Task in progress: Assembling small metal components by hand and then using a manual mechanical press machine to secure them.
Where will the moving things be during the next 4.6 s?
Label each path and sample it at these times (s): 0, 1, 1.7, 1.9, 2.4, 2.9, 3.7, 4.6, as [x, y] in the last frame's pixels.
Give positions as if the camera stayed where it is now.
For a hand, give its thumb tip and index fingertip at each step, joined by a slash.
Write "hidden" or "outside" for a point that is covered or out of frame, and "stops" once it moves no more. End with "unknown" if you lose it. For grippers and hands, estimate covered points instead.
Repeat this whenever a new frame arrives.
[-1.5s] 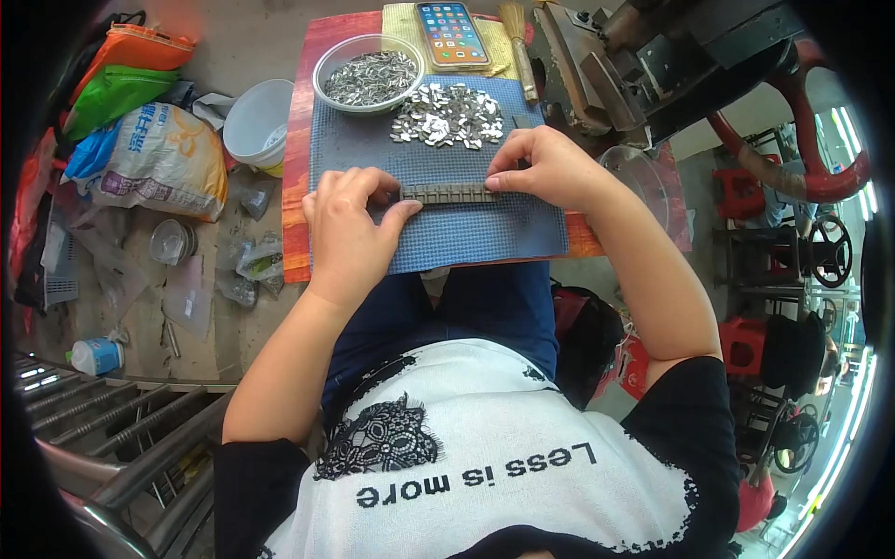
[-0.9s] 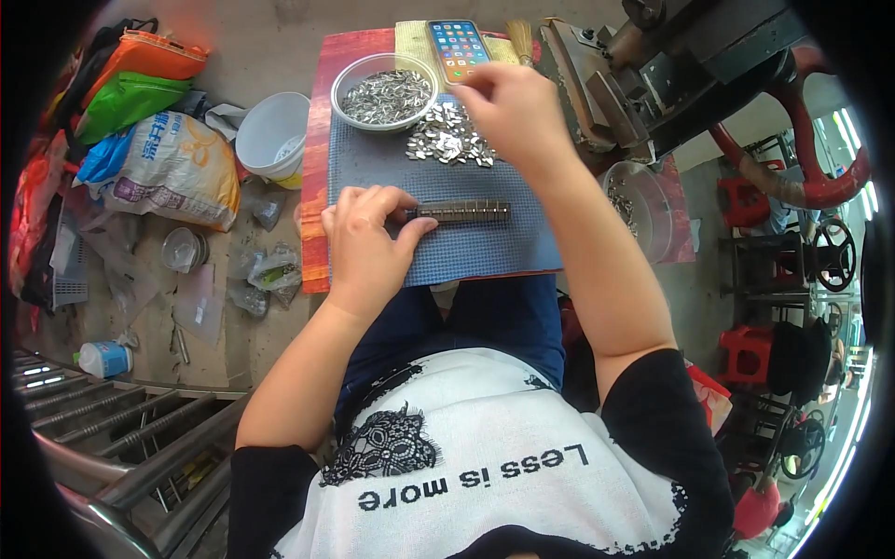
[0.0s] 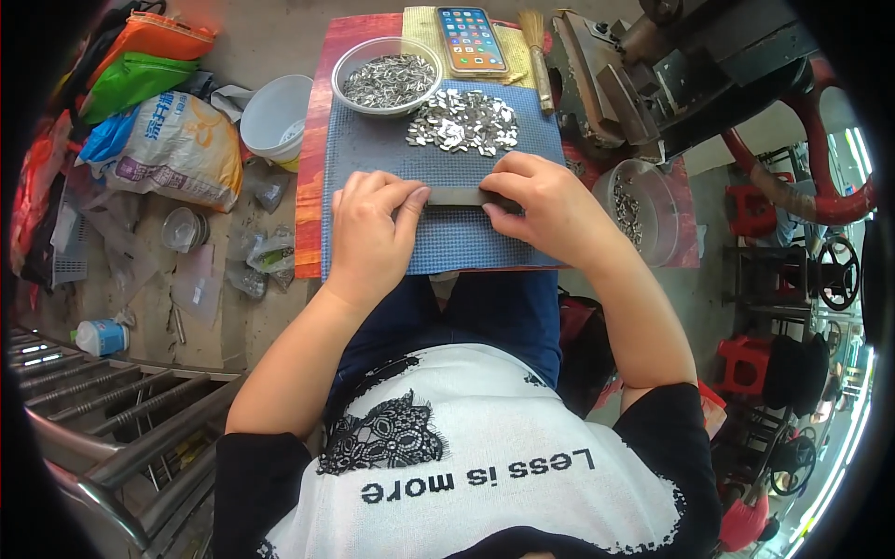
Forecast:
slotted dark metal jig bar: [453, 205] [465, 213] [620, 97] [614, 96] [618, 102] [619, 104] [604, 74] [617, 107]
flat gray metal cover strip: [454, 196] [467, 199] [660, 90] [655, 86] [685, 88] [682, 86] [558, 131] [558, 131]
left hand: [424, 195]/[420, 193] [425, 216]/[418, 201] [627, 151]/[590, 39] [630, 157]/[598, 48] [628, 154]/[595, 44] [634, 157]/[595, 41] [621, 111]/[584, 11] [630, 158]/[586, 34]
right hand: [494, 208]/[488, 188] [489, 226]/[482, 195] [638, 105]/[647, 101] [631, 106]/[640, 102] [656, 96]/[653, 104] [664, 109]/[657, 115] [849, 169]/[852, 178] [793, 179]/[798, 189]

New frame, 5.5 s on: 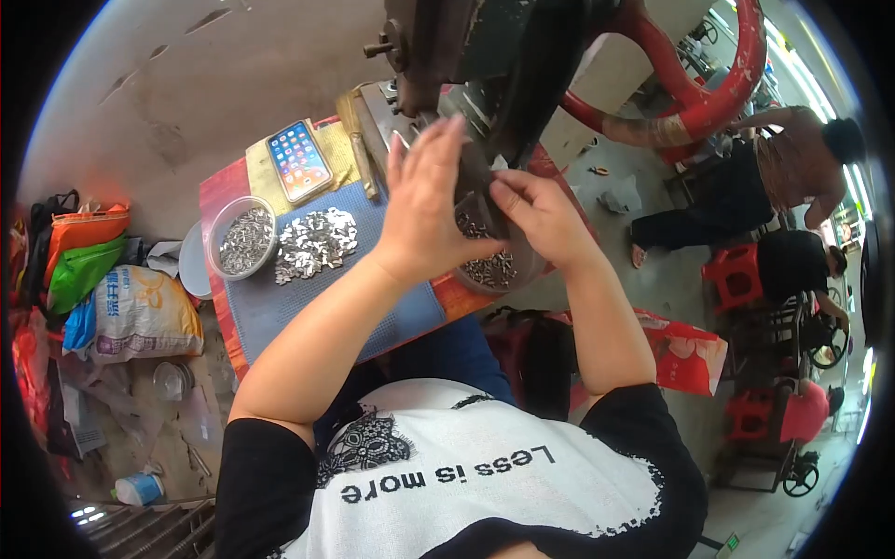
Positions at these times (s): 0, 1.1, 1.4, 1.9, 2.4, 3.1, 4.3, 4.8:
slotted dark metal jig bar: [471, 175] [335, 315] [345, 312] stops
left hand: [490, 236]/[451, 115] [299, 280]/[291, 268] [323, 328]/[312, 311] [311, 276]/[309, 274] [302, 289]/[302, 279] [311, 315]/[306, 306] [332, 266]/[335, 257] [308, 290]/[303, 283]
right hand: [489, 188]/[482, 179] [354, 317]/[347, 293] [350, 262]/[356, 250] [355, 263]/[361, 255] [365, 264]/[368, 257] [376, 267]/[375, 258] [362, 257]/[364, 251] [368, 292]/[368, 285]

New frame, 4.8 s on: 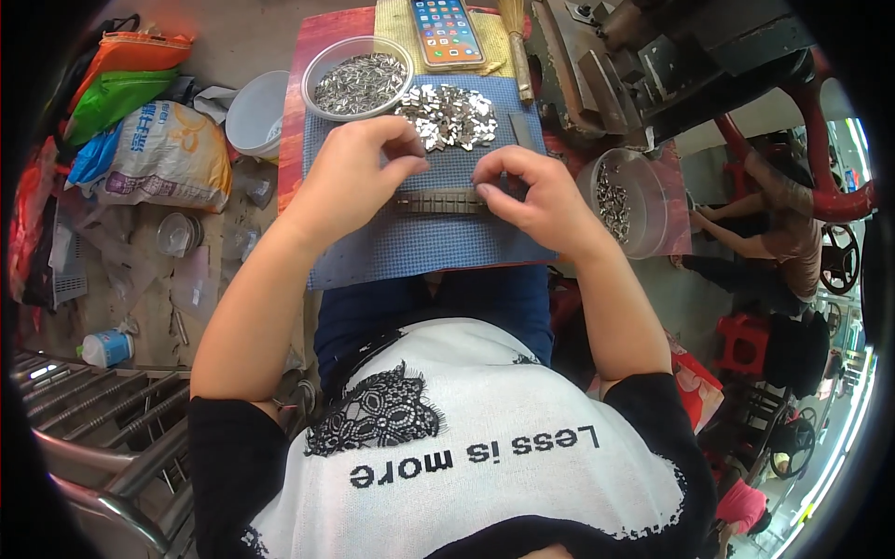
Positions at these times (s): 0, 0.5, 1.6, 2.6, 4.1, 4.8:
left hand: [420, 164]/[414, 154] [409, 201]/[403, 189] [426, 160]/[429, 147] [415, 171]/[413, 163] [405, 158]/[402, 147] [415, 210]/[416, 194]
right hand: [485, 193]/[487, 185] [486, 207]/[486, 196] [475, 171]/[480, 164] [464, 207]/[467, 196] [447, 210]/[445, 197] [472, 187]/[473, 179]

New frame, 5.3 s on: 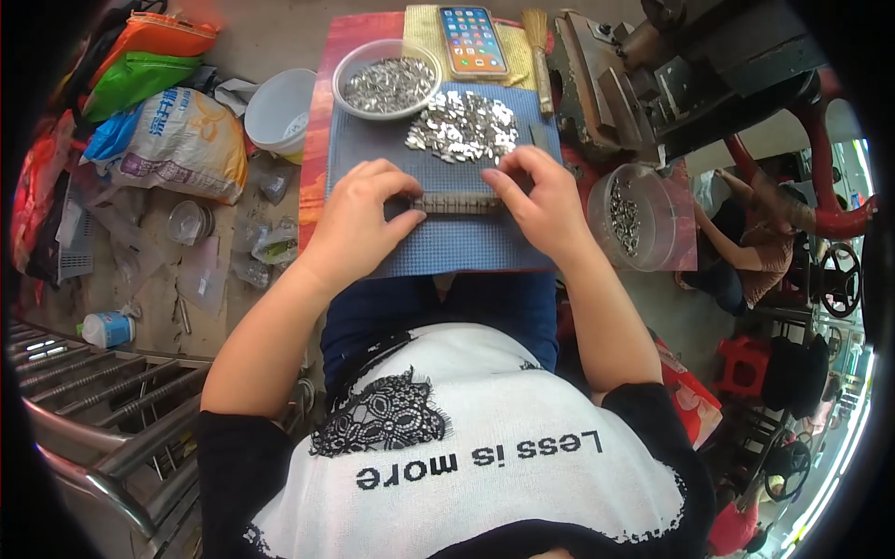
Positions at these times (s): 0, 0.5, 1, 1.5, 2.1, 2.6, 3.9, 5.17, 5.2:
slotted dark metal jig bar: [457, 204] [455, 208] [459, 208] [459, 208] [459, 208] [459, 208] [459, 208] [437, 204] [437, 204]
left hand: [417, 218]/[415, 194] [369, 104]/[372, 84] [402, 93]/[404, 78] [404, 86]/[409, 73] [396, 66]/[398, 58] [390, 71]/[376, 65] [389, 120]/[372, 107] [431, 214]/[412, 203] [431, 214]/[412, 203]
right hand: [483, 182]/[499, 181] [491, 188]/[503, 191] [441, 87]/[453, 91] [401, 66]/[414, 69] [388, 48]/[396, 57] [384, 62]/[393, 67] [413, 121]/[427, 126] [438, 197]/[446, 187] [442, 196]/[450, 186]

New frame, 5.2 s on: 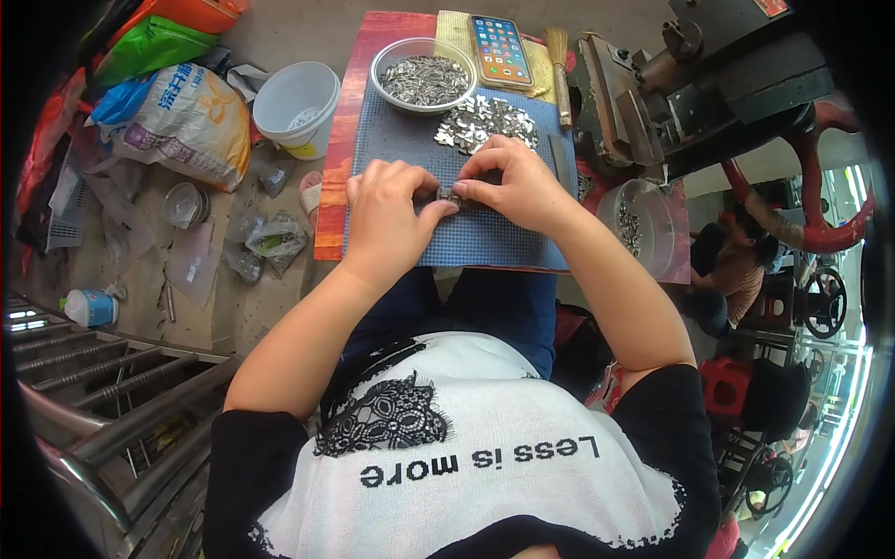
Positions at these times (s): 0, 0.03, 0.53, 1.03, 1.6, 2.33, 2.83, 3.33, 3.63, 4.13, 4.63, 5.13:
slotted dark metal jig bar: [457, 198] [457, 198] [465, 198] [476, 201] [480, 202] [480, 201] [467, 205] [493, 206] [630, 123] stops
flat gray metal cover strip: [559, 161] [559, 161] [559, 161] [559, 161] [538, 168] [515, 176] [472, 196] [508, 196] [658, 122] [676, 118] stops
left hand: [448, 209]/[430, 197] [449, 209]/[431, 196] [447, 209]/[429, 194] [447, 208]/[427, 195] [450, 209]/[432, 197] [428, 184]/[422, 181] [439, 193]/[432, 189] [463, 200]/[458, 174] [619, 177]/[610, 71] [634, 169]/[621, 71] [636, 180]/[615, 71] [636, 167]/[612, 56]
right hand: [456, 193]/[463, 185] [460, 193]/[467, 184] [478, 196]/[483, 186] [512, 200]/[519, 193] [479, 82]/[481, 82] [518, 196]/[520, 177] [487, 214]/[486, 192] [520, 219]/[521, 198] [647, 142]/[658, 142] [654, 126]/[654, 135] [719, 174]/[706, 176] [800, 212]/[800, 218]

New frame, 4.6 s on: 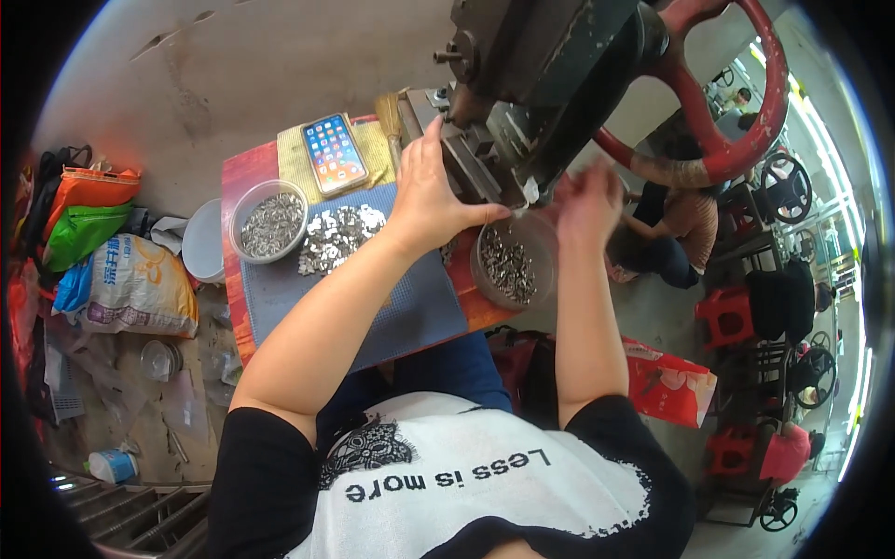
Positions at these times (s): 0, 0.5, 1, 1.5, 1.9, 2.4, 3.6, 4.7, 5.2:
slotted dark metal jig bar: [471, 166] [468, 163] [465, 143] [473, 168] [493, 170] [516, 255] [356, 308] stops
flat gray metal cover strip: [509, 131] [509, 131] [509, 131] [509, 131] [509, 131] [536, 227] hidden [409, 227] hidden
left hand: [499, 215]/[435, 119] [494, 202]/[428, 105] [488, 170]/[430, 81] [499, 208]/[423, 112] [516, 222]/[467, 106] [506, 286]/[509, 181] [336, 323]/[328, 302] [325, 284]/[319, 279] [323, 311]/[318, 304]
right hand: [595, 155]/[584, 163] [706, 139]/[708, 145] [732, 124]/[733, 136] [698, 143]/[699, 152] [636, 170]/[633, 167] [539, 248]/[544, 237] [379, 259]/[381, 248] [395, 285]/[394, 278] [388, 255]/[389, 245]

